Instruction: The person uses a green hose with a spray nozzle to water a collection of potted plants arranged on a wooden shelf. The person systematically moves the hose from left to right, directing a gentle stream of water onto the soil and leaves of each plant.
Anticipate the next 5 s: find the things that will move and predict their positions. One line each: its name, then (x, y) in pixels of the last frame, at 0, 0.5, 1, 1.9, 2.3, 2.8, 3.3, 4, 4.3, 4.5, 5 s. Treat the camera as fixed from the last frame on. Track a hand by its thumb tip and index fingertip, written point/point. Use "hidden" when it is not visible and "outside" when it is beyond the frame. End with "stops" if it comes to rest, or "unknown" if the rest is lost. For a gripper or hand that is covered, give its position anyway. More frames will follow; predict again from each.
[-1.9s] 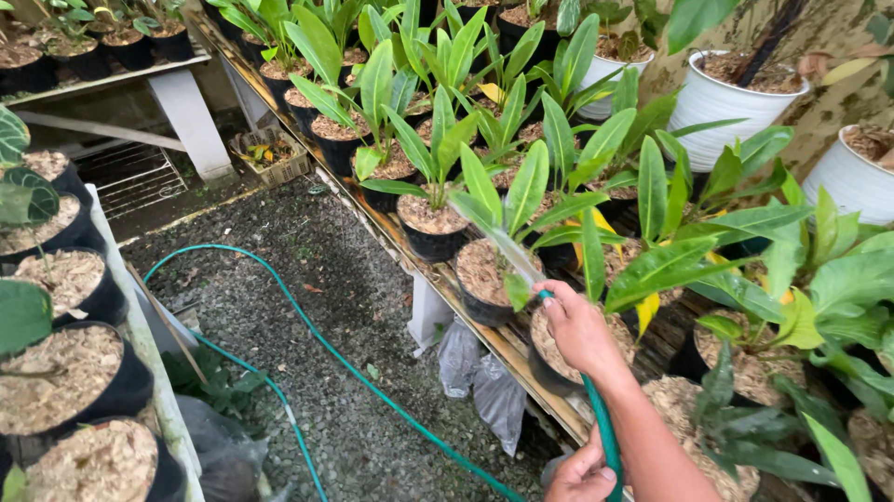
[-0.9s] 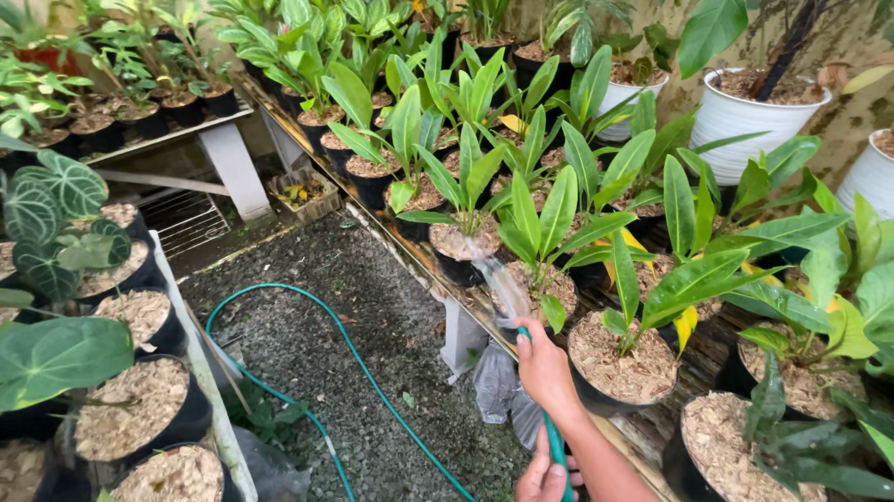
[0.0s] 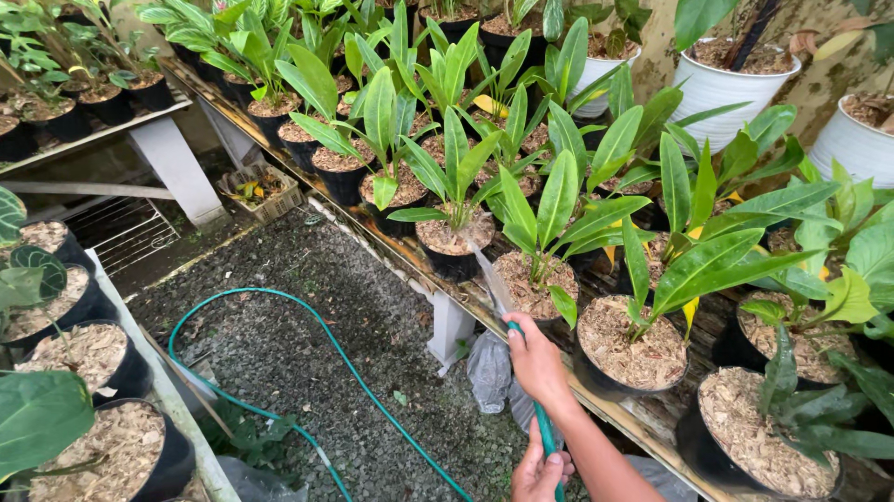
green garden hose: (543, 425) (539, 426) (539, 432) (542, 436) (544, 447) (543, 449) (542, 451) (563, 449) (569, 456) stops
left hand: (556, 457)/(535, 423) (554, 457)/(533, 421) (548, 458)/(527, 424) (545, 460)/(530, 427) (547, 471)/(533, 436) (547, 473)/(531, 438) (546, 472)/(530, 439) (561, 482)/(554, 444) (567, 487)/(559, 450) (567, 490)/(562, 452) (569, 494)/(563, 456)
right hand: (513, 332)/(509, 317) (510, 331)/(507, 312) (504, 338)/(501, 320) (514, 342)/(508, 328) (515, 352)/(509, 337) (514, 354)/(510, 340) (514, 354)/(510, 337) (555, 360)/(549, 343) (560, 363)/(549, 350) (562, 366)/(553, 353) (563, 370)/(556, 355)

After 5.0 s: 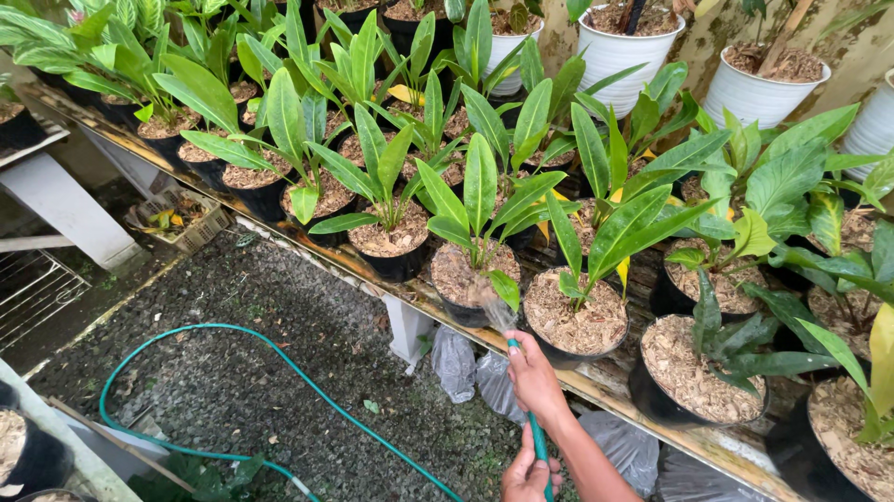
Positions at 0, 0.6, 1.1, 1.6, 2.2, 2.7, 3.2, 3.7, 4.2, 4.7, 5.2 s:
right hand: (512, 350)/(504, 337) (515, 351)/(507, 334) (516, 352)/(509, 335) (510, 353)/(502, 336) (519, 354)/(510, 337) (516, 355)/(507, 339) (513, 358)/(505, 340) (525, 353)/(518, 336) (544, 345)/(541, 327) stops

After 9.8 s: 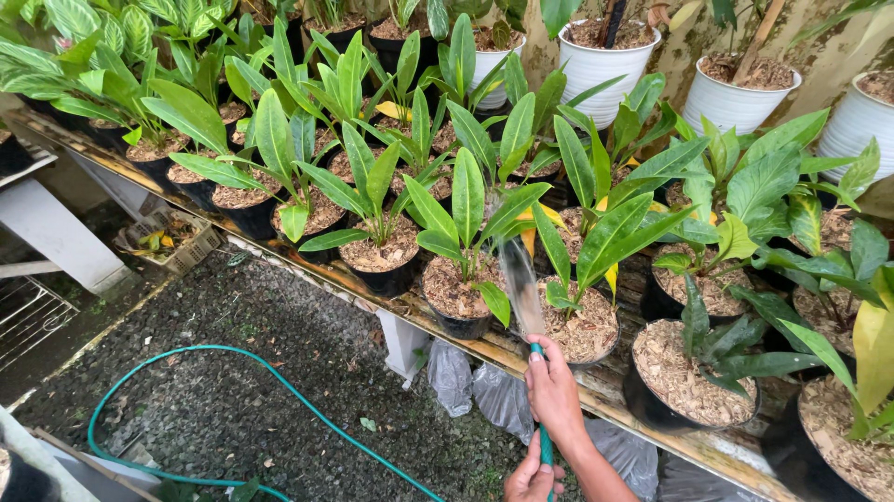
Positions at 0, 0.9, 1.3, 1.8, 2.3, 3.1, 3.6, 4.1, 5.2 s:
green garden hose: (545, 443) (562, 449) (588, 453) stops
left hand: (546, 469)/(540, 434) (561, 474)/(555, 439) (582, 480)/(579, 440) (580, 477)/(576, 438) stops
right hand: (533, 357)/(528, 339) (559, 358)/(553, 336) (592, 358)/(588, 334) stops

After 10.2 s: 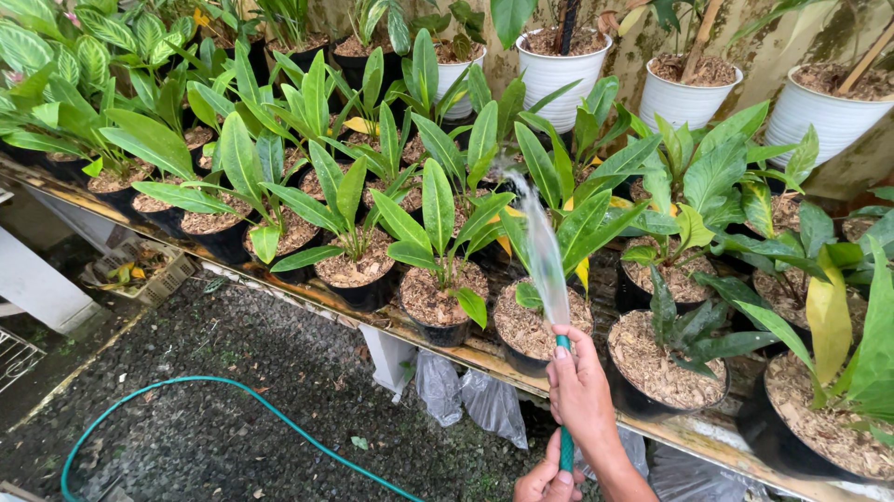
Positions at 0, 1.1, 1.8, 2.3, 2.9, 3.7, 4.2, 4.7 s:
green garden hose: (566, 449) (426, 387) (617, 461) (705, 477) (714, 481) stops
left hand: (565, 473)/(560, 434) (506, 472)/(486, 445) (609, 484)/(589, 445) (685, 498)/(667, 458) outside/(680, 458) stops
right hand: (559, 352)/(555, 331) (425, 395)/(412, 378) (602, 369)/(591, 349) (709, 381)/(694, 357) (717, 381)/(702, 356) stops

